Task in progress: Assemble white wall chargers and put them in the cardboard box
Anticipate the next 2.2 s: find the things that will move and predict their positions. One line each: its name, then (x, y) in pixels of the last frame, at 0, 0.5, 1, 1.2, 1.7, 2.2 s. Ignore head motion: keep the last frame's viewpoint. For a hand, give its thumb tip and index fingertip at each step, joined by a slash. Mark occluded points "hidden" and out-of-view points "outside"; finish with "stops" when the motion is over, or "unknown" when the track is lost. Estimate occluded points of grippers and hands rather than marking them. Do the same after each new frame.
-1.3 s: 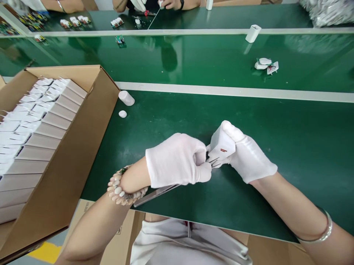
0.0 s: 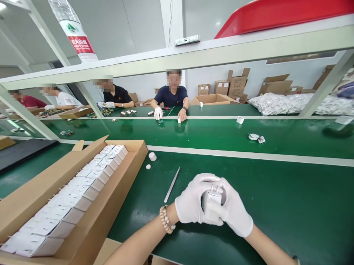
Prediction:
white wall charger: (213, 202) (206, 192) stops
left hand: (222, 228)/(221, 188) (216, 206)/(216, 188) (215, 198)/(209, 188) (215, 198)/(209, 188) (213, 198)/(207, 191) (212, 197)/(206, 189)
right hand: (206, 201)/(211, 189) (201, 201)/(212, 174) (204, 197)/(204, 181) (206, 197)/(205, 182) (204, 197)/(210, 180) (204, 195)/(221, 170)

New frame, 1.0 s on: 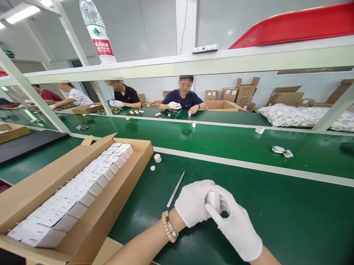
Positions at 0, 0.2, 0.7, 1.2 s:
right hand: (210, 205)/(211, 188) (212, 206)/(212, 190) (210, 206)/(216, 188) (210, 203)/(229, 179)

